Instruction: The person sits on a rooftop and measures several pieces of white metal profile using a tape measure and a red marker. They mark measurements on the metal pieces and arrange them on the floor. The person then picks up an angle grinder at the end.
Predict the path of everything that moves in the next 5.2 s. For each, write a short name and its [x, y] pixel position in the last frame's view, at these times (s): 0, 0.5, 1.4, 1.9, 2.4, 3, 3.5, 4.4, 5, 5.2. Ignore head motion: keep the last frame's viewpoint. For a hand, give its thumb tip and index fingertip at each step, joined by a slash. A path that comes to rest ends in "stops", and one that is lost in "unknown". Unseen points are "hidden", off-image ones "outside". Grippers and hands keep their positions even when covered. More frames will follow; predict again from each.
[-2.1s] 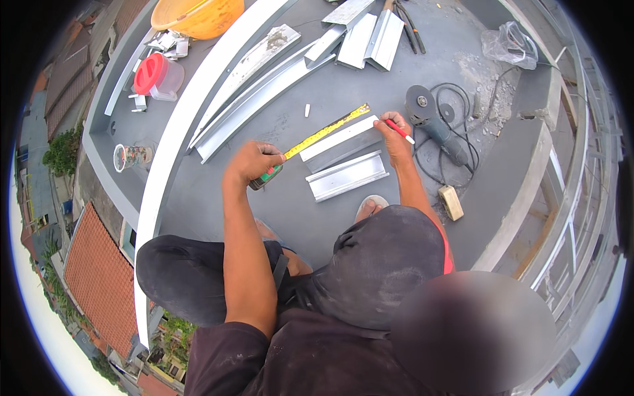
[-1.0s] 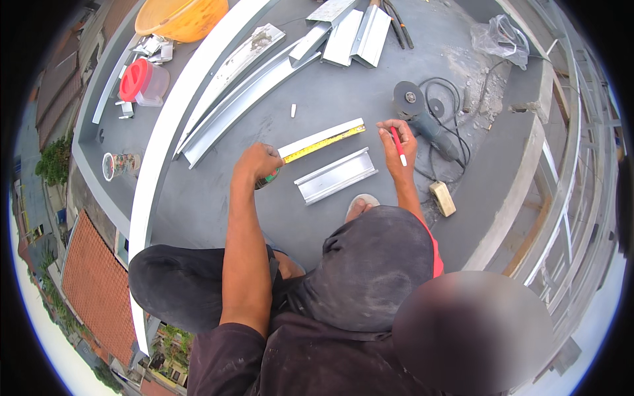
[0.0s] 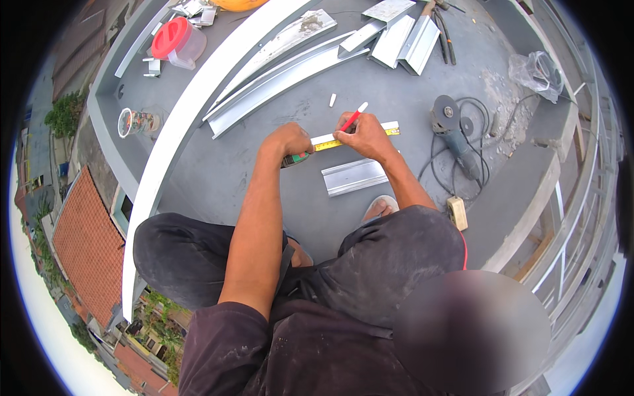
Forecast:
green tape measure with yellow blade: [295, 158] [294, 166] [187, 165] [187, 182] [203, 163] [253, 166] [257, 155] [250, 157] [257, 159] [258, 160]
red marker with white end: [353, 118] [395, 133] [353, 101] [392, 19] [416, 66] [418, 157] [361, 172] [412, 152] [384, 156] [384, 149]
short silver-white metal channel: [353, 137] [344, 142] [336, 78] stops
short white metal channel with scribbles: [389, 10] [389, 10] [389, 10] [384, 8] [394, 32] [372, 158] [375, 160] [370, 145] [360, 146] [355, 141]
left hand: [312, 151]/[308, 148] [311, 154]/[305, 152] [207, 131]/[202, 136] [201, 156]/[197, 158] [216, 137]/[213, 139] [276, 136]/[266, 141] [279, 121]/[269, 126] [272, 127]/[265, 129] [276, 131]/[269, 134] [279, 131]/[272, 133]
right hand: [337, 135]/[343, 134] [371, 118]/[370, 115] [350, 92]/[353, 80] [377, 18]/[384, 27] [399, 70]/[402, 61] [411, 164]/[420, 141] [365, 173]/[359, 159] [404, 155]/[412, 134] [379, 166]/[383, 137] [379, 160]/[379, 136]

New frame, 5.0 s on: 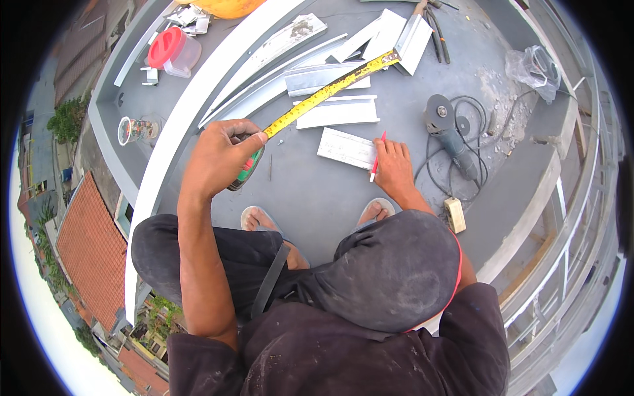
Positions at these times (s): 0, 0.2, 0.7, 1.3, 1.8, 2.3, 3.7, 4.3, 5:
green tape measure with yellow blade: [246, 166] [247, 167] [258, 175] [265, 184] [294, 173] [266, 152] [274, 149] [295, 176] [292, 183]
red marker with white end: [377, 158] [376, 151] [373, 162] [446, 167] [448, 181] [403, 152] [397, 131] [404, 166] [395, 135]
short white metal channel with scribbles: [353, 149] [347, 145] [347, 162] [355, 153] [355, 153] [355, 153] [352, 138] [357, 155] [350, 155]
left hand: [262, 139]/[257, 142] [265, 139]/[260, 141] [276, 151]/[269, 151] [285, 166]/[280, 166] [307, 160]/[305, 158] [288, 133]/[279, 134] [293, 129]/[286, 130] [312, 164]/[306, 164] [303, 169]/[300, 171]
right hand: [373, 168]/[375, 140] [372, 163]/[370, 139] [373, 168]/[368, 154] [431, 154]/[444, 143] [441, 162]/[446, 156] [386, 144]/[394, 128] [392, 130]/[400, 129] [392, 155]/[396, 146] [367, 134]/[367, 136]

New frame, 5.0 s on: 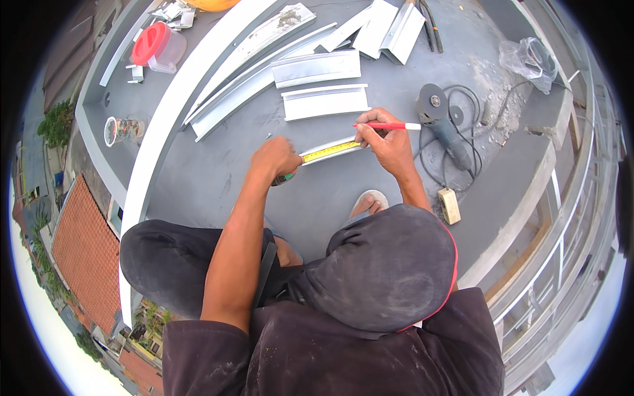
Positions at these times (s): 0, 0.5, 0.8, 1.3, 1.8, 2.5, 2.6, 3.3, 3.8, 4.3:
green tape measure with yellow blade: [283, 176] [284, 176] [285, 176] [281, 174] [264, 168] [241, 165] [246, 163] [271, 136] [275, 132] [278, 129]
red marker with white end: [389, 126] [347, 127] [346, 127] [432, 145] [403, 127] [357, 138] [366, 133] [428, 160] [435, 165] [348, 108]
short white metal channel with scribbles: [342, 148] [342, 148] [342, 148] [342, 148] [344, 134] [336, 134] [343, 139] [346, 129] stops
left hand: [295, 162]/[292, 164] [298, 162]/[296, 161] [298, 162]/[296, 159] [299, 157]/[292, 153] [287, 158]/[280, 155] [267, 148]/[263, 148] [271, 149]/[268, 149] [293, 133]/[285, 130] [296, 130]/[292, 126] [294, 128]/[291, 127]
right hand: [361, 124]/[360, 126] [330, 142]/[334, 142] [330, 143]/[334, 143] [418, 124]/[421, 117] [383, 127]/[390, 129] [355, 147]/[345, 123] [360, 146]/[351, 124] [418, 150]/[421, 138] [417, 143]/[416, 134] [332, 113]/[334, 118]

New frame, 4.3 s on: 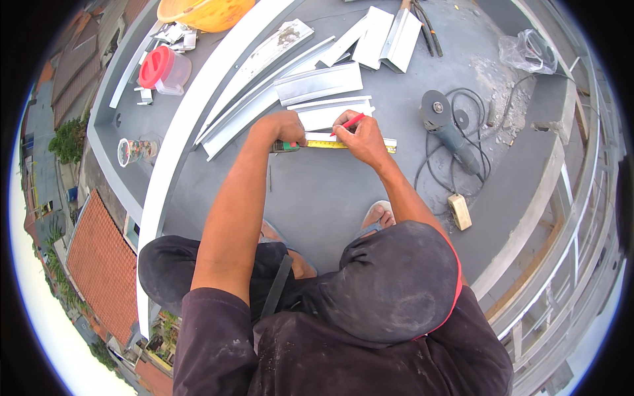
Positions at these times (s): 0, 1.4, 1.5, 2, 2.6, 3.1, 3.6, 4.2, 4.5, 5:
green tape measure with yellow blade: [285, 147] [254, 166] [255, 166] [308, 215] [319, 207] [289, 202] [327, 189] [347, 177] [350, 177] [391, 143]
red marker with white end: [352, 122] [410, 148] [410, 147] [404, 177] [375, 145] [369, 173] [392, 166] [393, 189] [369, 176] [400, 144]
short white metal channel with scribbles: [350, 142] [348, 141] [349, 140] [350, 148] [338, 146] [331, 161] [357, 162] [356, 139] stops
left hand: [301, 145]/[298, 143] [291, 151]/[268, 129] [292, 150]/[270, 131] [336, 193]/[322, 205] [339, 176]/[337, 189] [296, 164]/[309, 182] [329, 151]/[336, 163] [341, 148]/[351, 155] [332, 154]/[341, 155] [314, 146]/[312, 148]
right hand: [336, 128]/[339, 132] [394, 137]/[399, 139] [394, 137]/[397, 140] [389, 171]/[398, 158] [366, 144]/[366, 130] [350, 173]/[347, 163] [375, 164]/[386, 149] [377, 177]/[383, 165] [348, 180]/[354, 158] [391, 159]/[391, 125]

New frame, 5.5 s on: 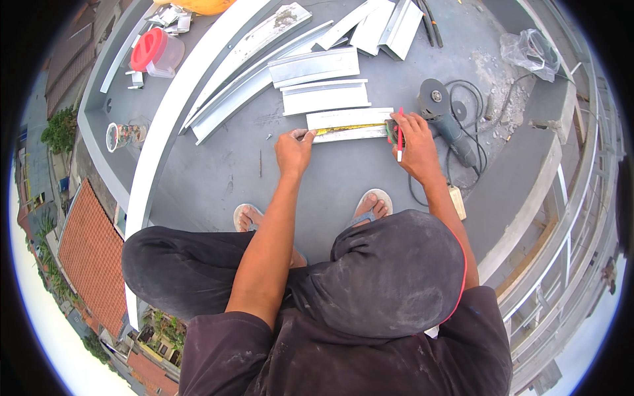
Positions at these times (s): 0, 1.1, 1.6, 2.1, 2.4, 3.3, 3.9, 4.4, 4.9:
green tape measure with yellow blade: [395, 134] [404, 158] [397, 142] [398, 143] [398, 143] [393, 142] [380, 168] [385, 182] [401, 128]
red marker with white end: [400, 137] [376, 157] [366, 152] [363, 147] [363, 147] [403, 152] [391, 169] [397, 185] [414, 133]
left hand: [312, 131]/[305, 132] [315, 135]/[308, 135] [316, 138]/[308, 137] [317, 139]/[308, 139] [317, 139]/[309, 138] [316, 146]/[309, 144] [306, 114]/[302, 103] [290, 102]/[288, 97] [297, 100]/[289, 94]
right hand: [399, 146]/[395, 115] [359, 152]/[360, 136] [352, 146]/[354, 140] [351, 144]/[352, 140] [350, 144]/[353, 140] [388, 152]/[399, 127] [381, 181]/[383, 147] [379, 194]/[391, 164] [391, 136]/[410, 115]

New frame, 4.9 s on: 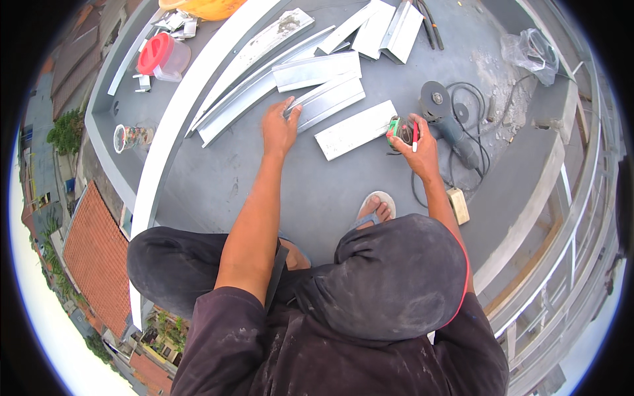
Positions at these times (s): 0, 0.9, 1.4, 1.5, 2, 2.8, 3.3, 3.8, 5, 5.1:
green tape measure with yellow blade: [402, 131] [397, 156] [396, 157] [387, 156] [395, 146] [402, 205] [411, 194] [399, 165] [421, 154] [429, 155]
red marker with white end: [415, 136] [410, 162] [409, 164] [399, 162] [403, 152] [414, 207] [423, 204] [413, 169] [431, 159] [438, 161]
short silver-white metal channel: [326, 102] [334, 106] [338, 104] [335, 95] [327, 75] [377, 110] [374, 131] [379, 135] stops
left hand: [300, 105]/[292, 100] [296, 128]/[291, 122] [294, 111]/[295, 106] [298, 98]/[299, 94] [301, 35]/[305, 37] [376, 134]/[372, 98] [344, 146]/[352, 117] [372, 146]/[368, 129] [327, 137]/[322, 136] [326, 137]/[321, 136]
right hand: [393, 139]/[411, 118] [388, 159]/[402, 142] [387, 161]/[400, 146] [377, 161]/[390, 145] [382, 150]/[401, 136] [391, 211]/[404, 193] [401, 201]/[418, 181] [394, 176]/[405, 151] [415, 166]/[424, 141] [425, 166]/[433, 141]

